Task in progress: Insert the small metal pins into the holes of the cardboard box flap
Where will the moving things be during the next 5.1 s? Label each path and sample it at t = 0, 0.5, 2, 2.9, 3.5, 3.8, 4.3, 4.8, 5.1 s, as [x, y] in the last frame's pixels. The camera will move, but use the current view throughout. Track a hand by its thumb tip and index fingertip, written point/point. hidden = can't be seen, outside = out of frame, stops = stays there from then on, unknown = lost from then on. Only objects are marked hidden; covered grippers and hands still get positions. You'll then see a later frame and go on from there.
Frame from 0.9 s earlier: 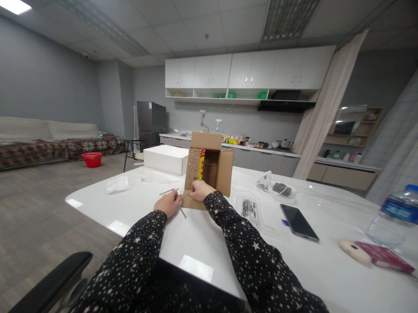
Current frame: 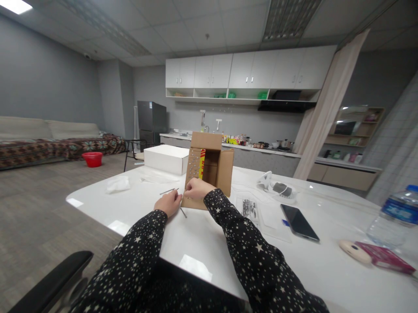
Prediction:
thin metal pin: [184, 196] [185, 208] [187, 212] stops
right hand: [186, 195]/[189, 198] [192, 211]/[190, 212] [191, 201]/[192, 202] [194, 195]/[194, 195] [194, 195]/[195, 193] [196, 194]/[195, 193] [192, 195]/[195, 193] [192, 194]/[194, 192] [191, 189]/[193, 189]

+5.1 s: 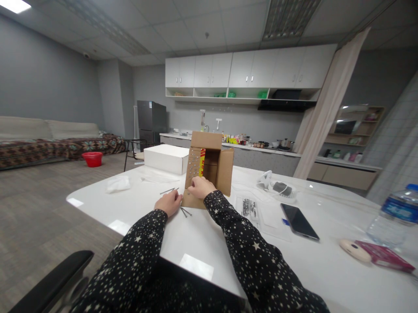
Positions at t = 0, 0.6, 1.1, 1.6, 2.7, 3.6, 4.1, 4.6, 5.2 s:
thin metal pin: [188, 190] [183, 199] [184, 208] hidden hidden hidden hidden hidden hidden
left hand: [181, 196]/[177, 201] [182, 196]/[178, 200] [181, 196]/[177, 201] [181, 196]/[177, 201] [189, 196]/[184, 201] [190, 198]/[185, 204] [191, 199]/[186, 205] [191, 200]/[186, 206] [188, 209]/[181, 215]
right hand: [191, 189]/[193, 188] [185, 200]/[186, 200] [190, 211]/[190, 211] [188, 194]/[189, 194] [204, 192]/[205, 192] [202, 196]/[200, 195] [202, 196]/[199, 194] [196, 203]/[194, 202] [198, 214]/[195, 212]

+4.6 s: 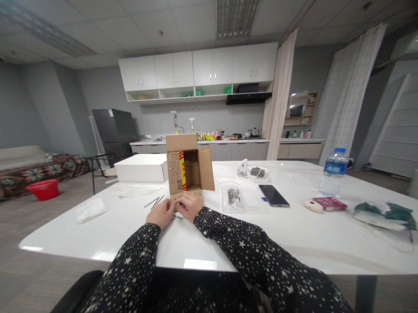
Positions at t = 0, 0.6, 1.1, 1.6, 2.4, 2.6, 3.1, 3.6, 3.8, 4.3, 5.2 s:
thin metal pin: [173, 218] [173, 219] [173, 220] [173, 220] [150, 211] [154, 212] [164, 213] [169, 217] [171, 218] [175, 217] [170, 220]
left hand: [175, 203]/[170, 210] [172, 212]/[167, 219] [171, 218]/[169, 219] [170, 221]/[169, 220] [158, 210]/[156, 216] [163, 212]/[161, 219] [162, 221]/[163, 214] [163, 221]/[164, 221] [165, 222]/[167, 222] [173, 218]/[174, 218] [177, 220]/[175, 222]
right hand: [179, 205]/[177, 204] [183, 214]/[180, 213] [179, 221]/[179, 215] [184, 216]/[181, 214] [185, 218]/[186, 216] [185, 218]/[186, 216] [186, 216]/[183, 213] [188, 215]/[184, 214] [188, 215]/[184, 214] [186, 213]/[186, 211] [187, 216]/[185, 213]

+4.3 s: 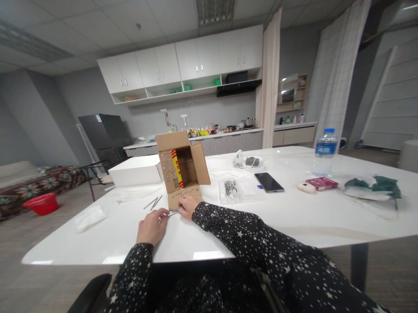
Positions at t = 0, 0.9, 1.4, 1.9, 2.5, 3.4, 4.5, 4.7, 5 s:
left hand: [167, 216]/[169, 216] [171, 217]/[170, 220] [173, 218]/[172, 220] [175, 188]/[176, 186] [185, 193]/[185, 190] [170, 184]/[173, 185] [170, 192]/[172, 191] [167, 194]/[171, 192] [170, 191]/[174, 189]
right hand: [180, 209]/[180, 208] [181, 213]/[179, 210] [180, 212]/[180, 210] [182, 206]/[182, 205] [187, 198]/[187, 198] [179, 188]/[178, 189] [188, 194]/[188, 196] [185, 196]/[186, 198] [186, 193]/[186, 195]

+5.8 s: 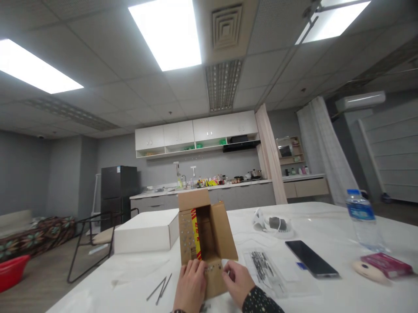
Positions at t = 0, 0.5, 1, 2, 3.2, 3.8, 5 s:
left hand: [198, 276]/[206, 272] [201, 276]/[207, 272] [204, 282]/[208, 277] [205, 281]/[209, 272] [206, 283]/[206, 279] [207, 278]/[208, 275] [210, 280]/[211, 277]
right hand: [225, 277]/[225, 280] [228, 276]/[227, 280] [227, 282]/[227, 285] [229, 284]/[228, 288] [229, 288]/[229, 291] [229, 289]/[229, 292] [228, 298]/[225, 287]

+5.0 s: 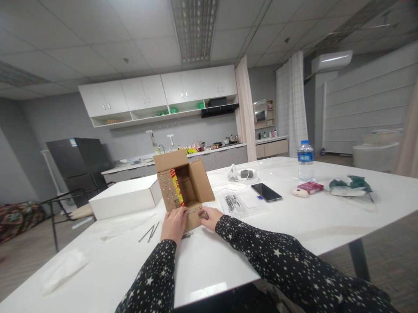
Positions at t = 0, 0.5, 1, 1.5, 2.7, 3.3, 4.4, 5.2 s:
thin metal pin: [185, 237] [185, 237] [190, 230] [194, 223] [189, 214] [185, 211] [186, 208] [186, 207]
left hand: [186, 213]/[187, 212] [183, 210]/[185, 207] [190, 215]/[192, 213] [193, 223]/[194, 224] [189, 218]/[190, 217] [187, 216]/[187, 214] [186, 212]/[187, 211] [186, 210]/[188, 209]

